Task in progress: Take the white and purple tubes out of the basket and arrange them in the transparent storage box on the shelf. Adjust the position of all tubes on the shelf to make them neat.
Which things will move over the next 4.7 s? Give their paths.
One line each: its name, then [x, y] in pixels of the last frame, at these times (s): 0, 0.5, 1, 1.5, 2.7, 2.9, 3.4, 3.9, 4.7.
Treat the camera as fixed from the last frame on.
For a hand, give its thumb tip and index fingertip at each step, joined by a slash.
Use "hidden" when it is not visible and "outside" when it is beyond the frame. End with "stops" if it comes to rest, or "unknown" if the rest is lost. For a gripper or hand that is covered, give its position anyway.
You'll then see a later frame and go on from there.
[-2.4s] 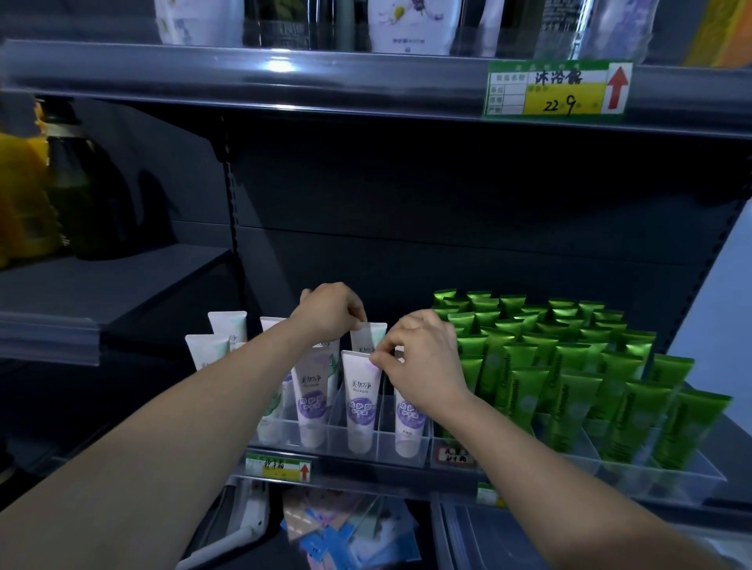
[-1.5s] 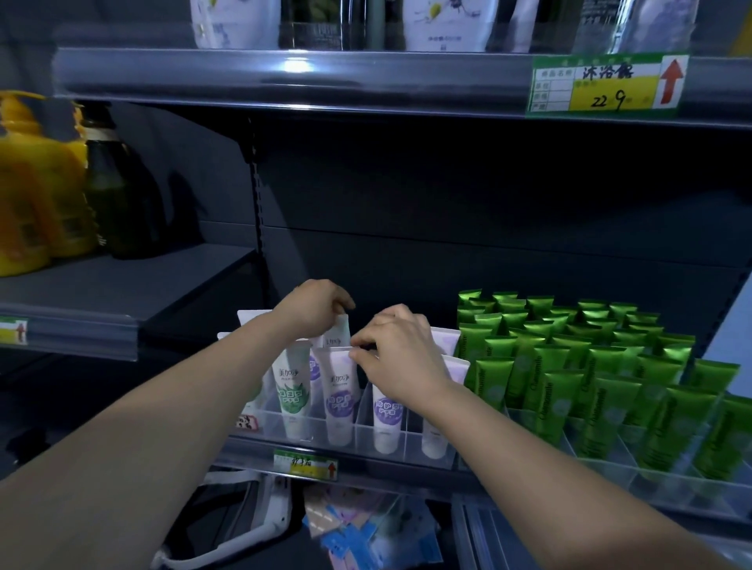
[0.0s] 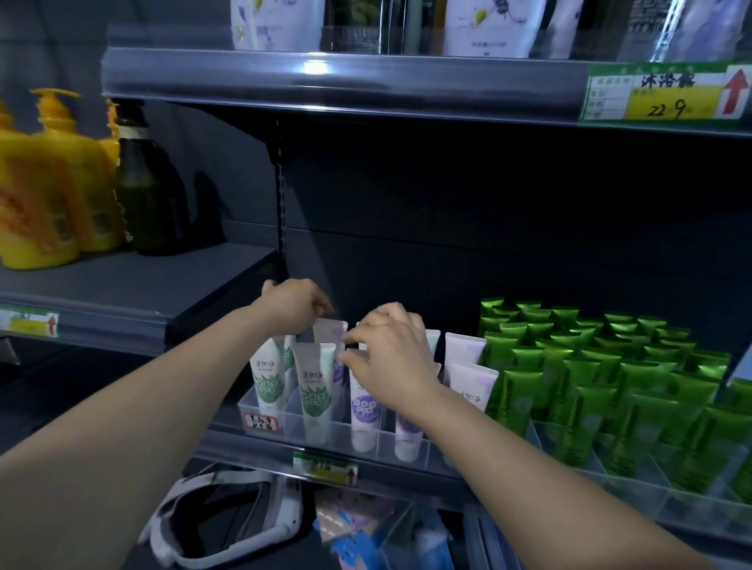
white tube with green label: [288, 355] [288, 355] [288, 355] [288, 355] [279, 344] [282, 342] [288, 333] stops
left hand: [320, 301]/[333, 306] [323, 312]/[325, 319] [320, 312]/[324, 318] [282, 300]/[297, 302] [271, 313]/[280, 312] [268, 312]/[281, 309] [316, 293]/[324, 286] [453, 294]/[452, 287] [482, 300]/[480, 303]
right hand: [337, 342]/[338, 331] [324, 335]/[329, 335] [340, 336]/[333, 350] [299, 337]/[307, 331] [276, 327]/[280, 330] [282, 325]/[288, 327] [373, 312]/[374, 304] [515, 314]/[512, 308] [516, 303]/[514, 297]

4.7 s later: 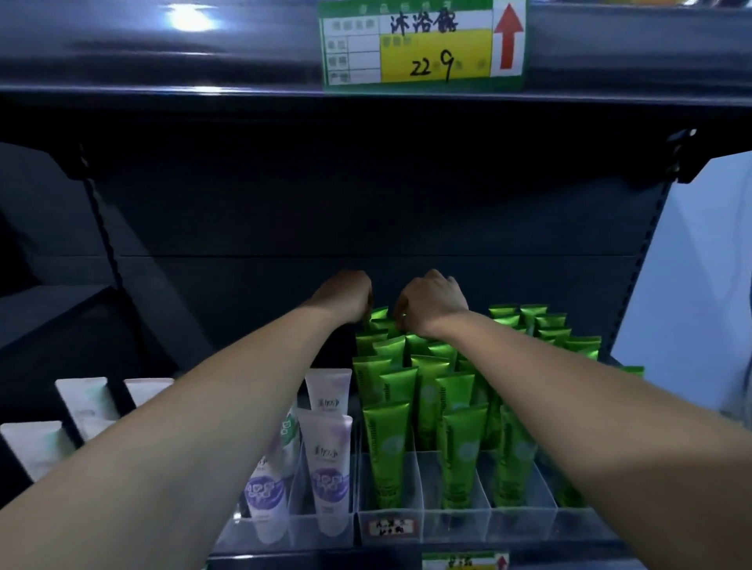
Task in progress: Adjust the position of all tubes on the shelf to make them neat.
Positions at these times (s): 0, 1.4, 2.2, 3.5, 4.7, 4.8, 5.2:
left hand: [361, 314]/[361, 317] [371, 314]/[373, 306] [358, 332]/[363, 338] [364, 326]/[369, 320] [372, 354]/[369, 354] stops
right hand: [395, 314]/[394, 305] [394, 311]/[383, 315] [394, 338]/[383, 335] [393, 336]/[376, 333] [384, 371]/[381, 366] stops

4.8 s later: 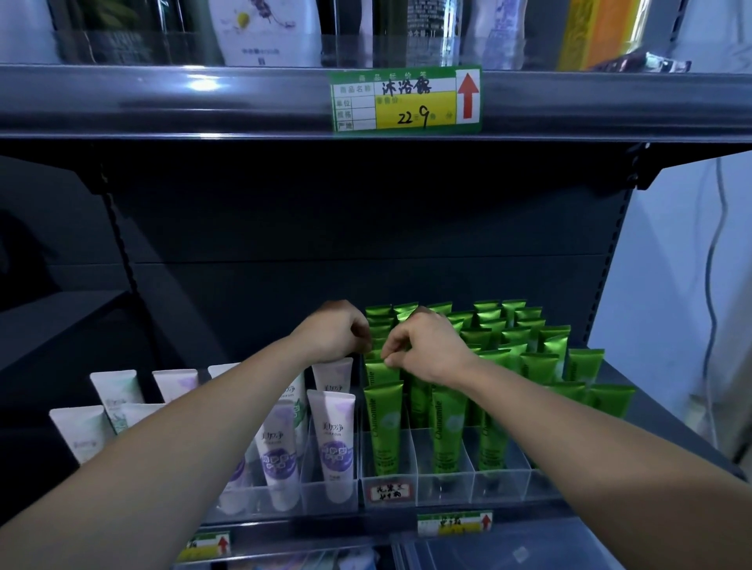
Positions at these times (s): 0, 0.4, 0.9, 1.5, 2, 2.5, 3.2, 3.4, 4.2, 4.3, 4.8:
left hand: [371, 345]/[368, 345] [370, 348]/[368, 346] [384, 370]/[382, 367] [373, 367]/[367, 367] [374, 367]/[372, 364] [391, 315]/[389, 318] [386, 297]/[398, 300] [395, 298]/[401, 305] [400, 303]/[406, 306] [399, 304]/[404, 306] [409, 299]/[411, 300]
right hand: [380, 358]/[377, 355] [380, 359]/[375, 352] [389, 354]/[383, 349] [381, 382]/[380, 378] [378, 385]/[379, 374] [421, 321]/[418, 322] [426, 304]/[409, 298] [428, 306]/[408, 302] [424, 307]/[413, 309] [425, 308]/[414, 309] [431, 307]/[420, 306]

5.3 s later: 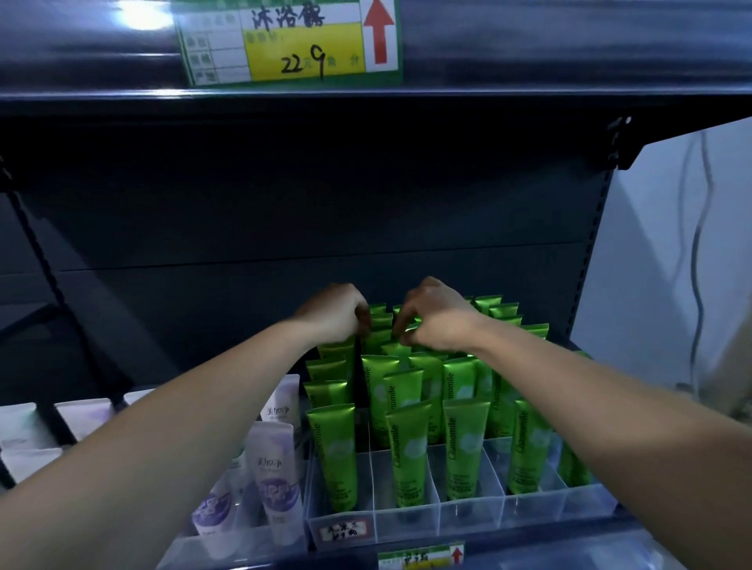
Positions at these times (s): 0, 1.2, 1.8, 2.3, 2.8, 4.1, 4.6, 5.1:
shiny green tube: [404, 390] [404, 390] [404, 390] [390, 393] stops
left hand: [371, 329]/[370, 330] [375, 325]/[371, 326] [381, 358]/[371, 351] [380, 359]/[369, 356] [379, 359]/[369, 357] [379, 371]/[376, 372] [403, 309]/[402, 314] [411, 298]/[410, 302]
right hand: [396, 333]/[386, 333] [383, 330]/[378, 327] [399, 370]/[388, 363] [388, 367]/[379, 363] [385, 370]/[376, 365] [391, 412]/[386, 397] [441, 333]/[435, 330] [436, 303]/[425, 301]

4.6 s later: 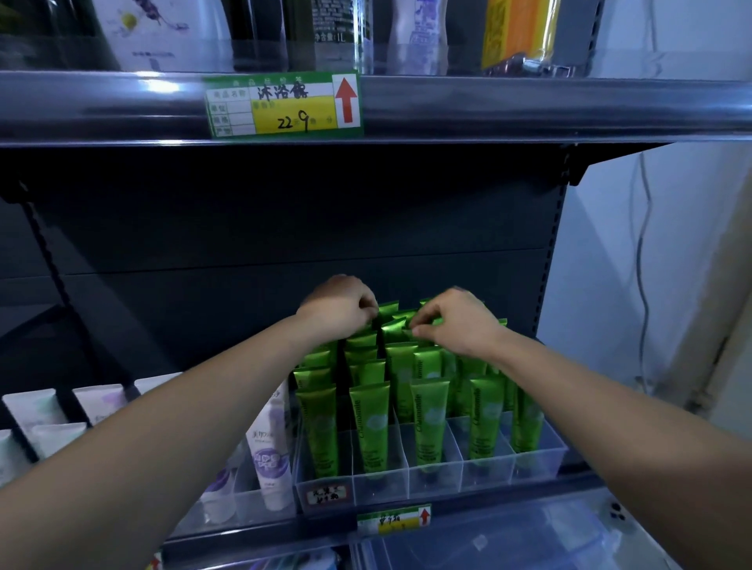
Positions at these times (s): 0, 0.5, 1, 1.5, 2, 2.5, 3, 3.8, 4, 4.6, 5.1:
shiny green tube: [429, 364] [429, 364] [429, 364] [429, 364] [429, 364] [429, 364] [429, 364] [429, 364] [429, 364] [424, 365] [413, 370]
left hand: [379, 306]/[379, 310] [388, 297]/[388, 301] [378, 296]/[383, 301] [387, 297]/[390, 302] [384, 303]/[392, 294] [394, 321]/[391, 318] [397, 315]/[393, 316] [396, 313]/[397, 306] [397, 315]/[399, 316] [401, 339]/[397, 338] [402, 340]/[399, 338]
right hand: [410, 325]/[406, 323] [410, 301]/[401, 300] [406, 299]/[397, 301] [395, 298]/[393, 304] [408, 302]/[397, 304] [416, 324]/[409, 321] [409, 320]/[402, 319] [406, 324]/[400, 321] [414, 313]/[407, 315] [418, 339]/[414, 336] [406, 341]/[402, 337]

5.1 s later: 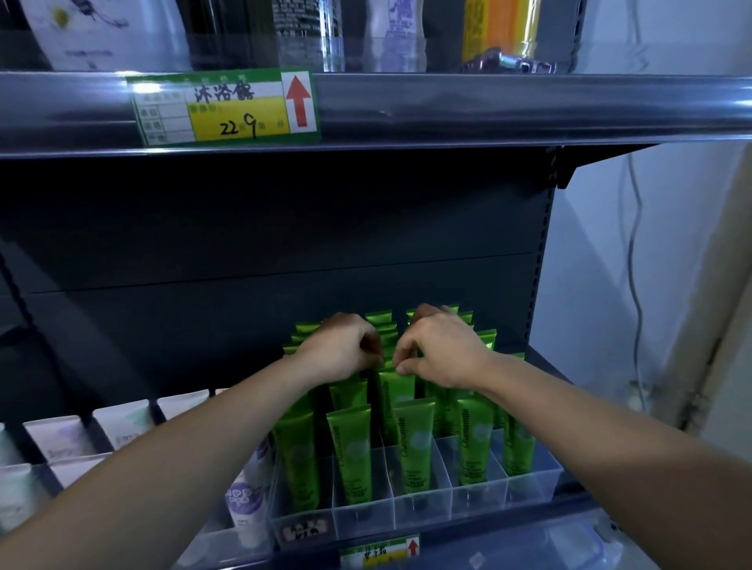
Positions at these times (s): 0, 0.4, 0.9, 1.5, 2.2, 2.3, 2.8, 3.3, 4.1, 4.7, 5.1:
left hand: [385, 356]/[383, 354] [385, 357]/[383, 359] [392, 351]/[387, 349] [388, 374]/[387, 372] [414, 309]/[413, 314] [416, 308]/[416, 314] [408, 306]/[413, 304] [408, 307]/[411, 308] [423, 325]/[421, 325] [414, 323]/[418, 325] [420, 328]/[422, 327]
right hand: [389, 358]/[385, 354] [388, 364]/[385, 358] [400, 358]/[398, 355] [400, 395]/[400, 390] [439, 328]/[435, 325] [438, 320]/[431, 320] [428, 305]/[418, 305] [430, 307]/[420, 313] [442, 319]/[432, 320] [446, 324]/[431, 328] [439, 329]/[428, 331]

